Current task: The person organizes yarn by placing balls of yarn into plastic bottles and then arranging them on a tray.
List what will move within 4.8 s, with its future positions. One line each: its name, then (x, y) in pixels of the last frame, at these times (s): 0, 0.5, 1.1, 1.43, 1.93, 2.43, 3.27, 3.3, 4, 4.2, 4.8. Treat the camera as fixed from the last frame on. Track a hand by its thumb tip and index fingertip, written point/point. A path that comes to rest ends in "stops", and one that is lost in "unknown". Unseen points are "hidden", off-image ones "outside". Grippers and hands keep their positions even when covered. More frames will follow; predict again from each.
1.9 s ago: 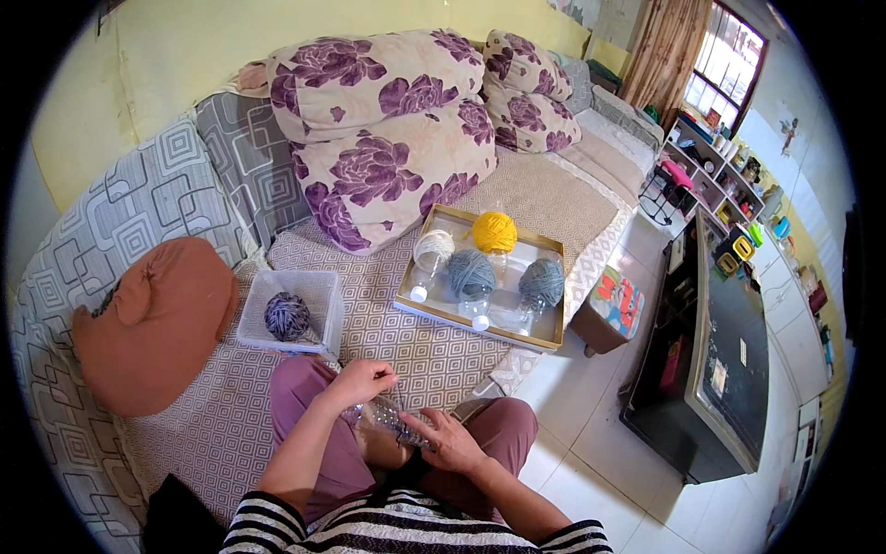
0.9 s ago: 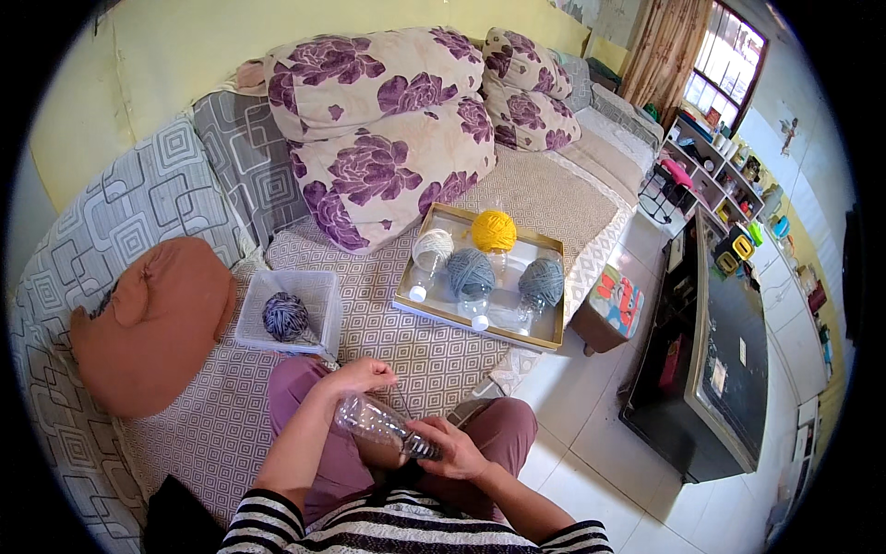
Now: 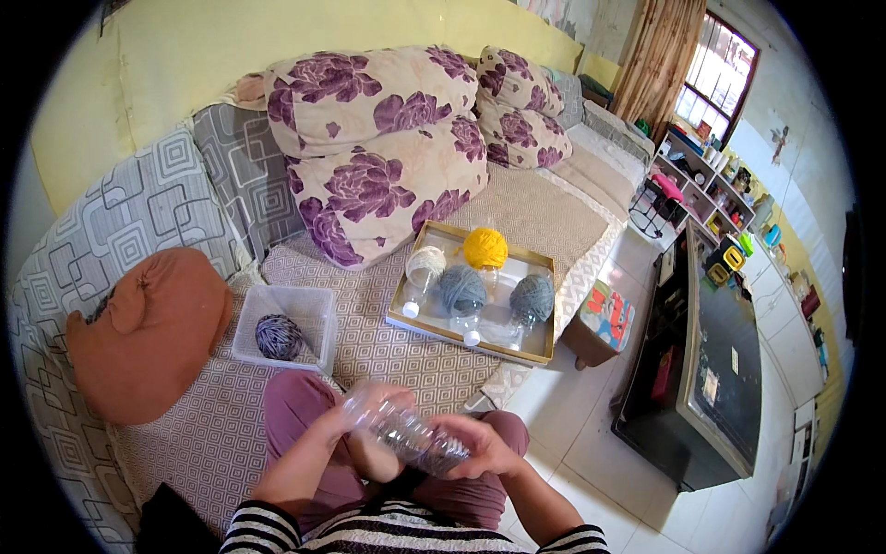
clear plastic bottle: (407, 431) (420, 442) (435, 420) (412, 457) (435, 438) (440, 412) (443, 401) (444, 401) (417, 427) (417, 425) (424, 427)
left hand: (412, 402)/(409, 418) (427, 423)/(418, 421) (437, 448)/(429, 450) (427, 414)/(421, 424) (436, 450)/(432, 457) (433, 443)/(433, 448) (413, 419)/(411, 420) (408, 416)/(407, 418) (357, 361)/(358, 370) (366, 368)/(368, 375) (416, 420)/(430, 413)
right hand: (451, 472)/(433, 415) (459, 462)/(437, 424) (463, 449)/(448, 408) (463, 479)/(437, 435) (467, 460)/(449, 419) (469, 451)/(470, 401) (463, 445)/(472, 402) (463, 445)/(472, 402) (459, 469)/(447, 415) stops

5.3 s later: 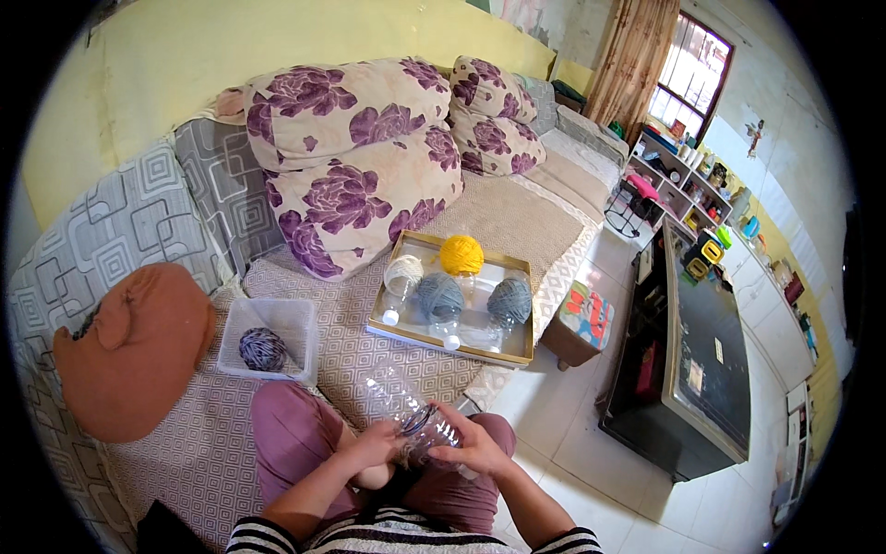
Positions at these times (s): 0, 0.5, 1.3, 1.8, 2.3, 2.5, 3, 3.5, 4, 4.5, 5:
clear plastic bottle: (415, 418) (414, 461) (451, 402) (445, 406) (452, 411) (432, 475) (437, 465) (438, 456) (452, 432) (450, 390) (456, 335)
left hand: (409, 437)/(414, 435) (413, 431)/(414, 430) (437, 452)/(433, 454) (444, 450)/(436, 452) (446, 457)/(443, 460) (429, 437)/(430, 438) (431, 435)/(429, 435) (430, 431)/(430, 432) (437, 438)/(437, 438) (438, 425)/(435, 429) (435, 348)/(439, 347)
right hand: (433, 452)/(435, 401) (461, 475)/(440, 429) (477, 435)/(472, 390) (472, 437)/(471, 391) (476, 441)/(476, 398) (475, 483)/(451, 445) (479, 472)/(454, 436) (475, 468)/(458, 428) (479, 451)/(466, 411) (473, 431)/(480, 377) (496, 390)/(496, 323)

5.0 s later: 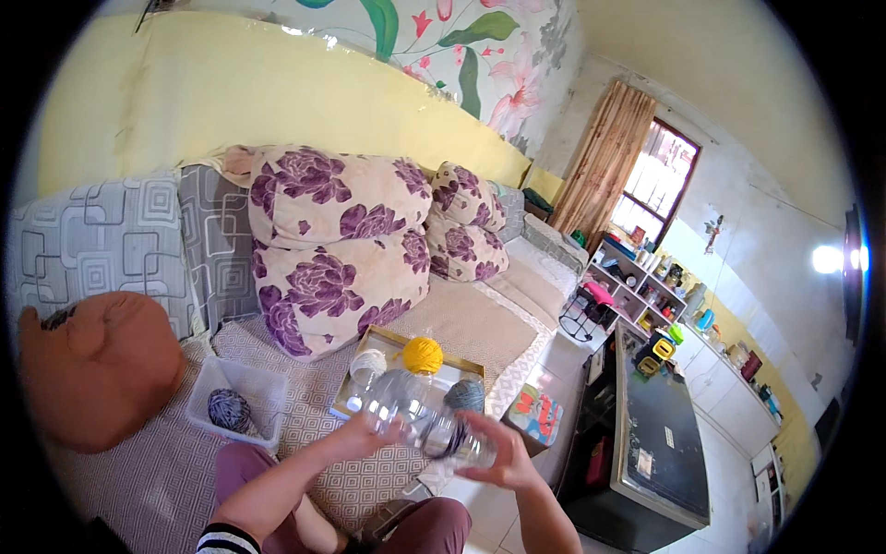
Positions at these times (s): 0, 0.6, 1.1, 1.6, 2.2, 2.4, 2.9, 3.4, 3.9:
clear plastic bottle: (429, 425) (419, 388) (391, 371) (387, 405) (388, 368) (393, 420) (397, 404) (393, 394) (396, 391)
left hand: (407, 434)/(409, 434) (404, 430)/(402, 439) (390, 426)/(386, 428) (383, 413)/(382, 418) (384, 420)/(378, 425) (383, 422)/(378, 424) (388, 422)/(385, 423) stops
right hand: (461, 472)/(465, 418) (447, 429)/(449, 382) (417, 416)/(419, 367) (421, 442)/(415, 391) (412, 415)/(418, 365) (426, 446)/(412, 404) (425, 434)/(419, 393) (420, 427)/(422, 387) (414, 435)/(424, 395)

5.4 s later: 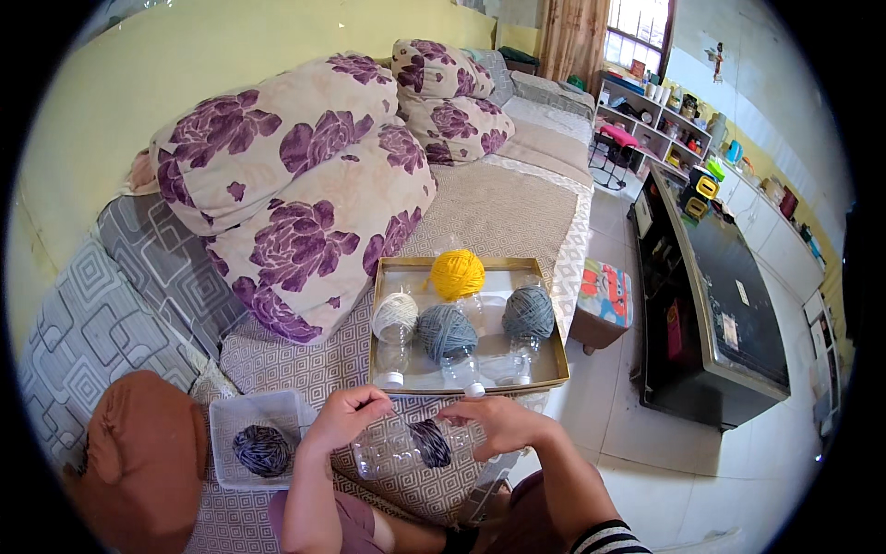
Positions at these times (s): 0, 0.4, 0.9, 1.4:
clear plastic bottle: (419, 446) (436, 382) (437, 375) (441, 427)
left hand: (390, 406)/(389, 406) (431, 438)/(427, 438) (422, 427)/(424, 435) (398, 394)/(397, 399)
right hand: (478, 455)/(443, 411) (471, 419)/(473, 367) (471, 431)/(473, 371) (493, 465)/(469, 409)

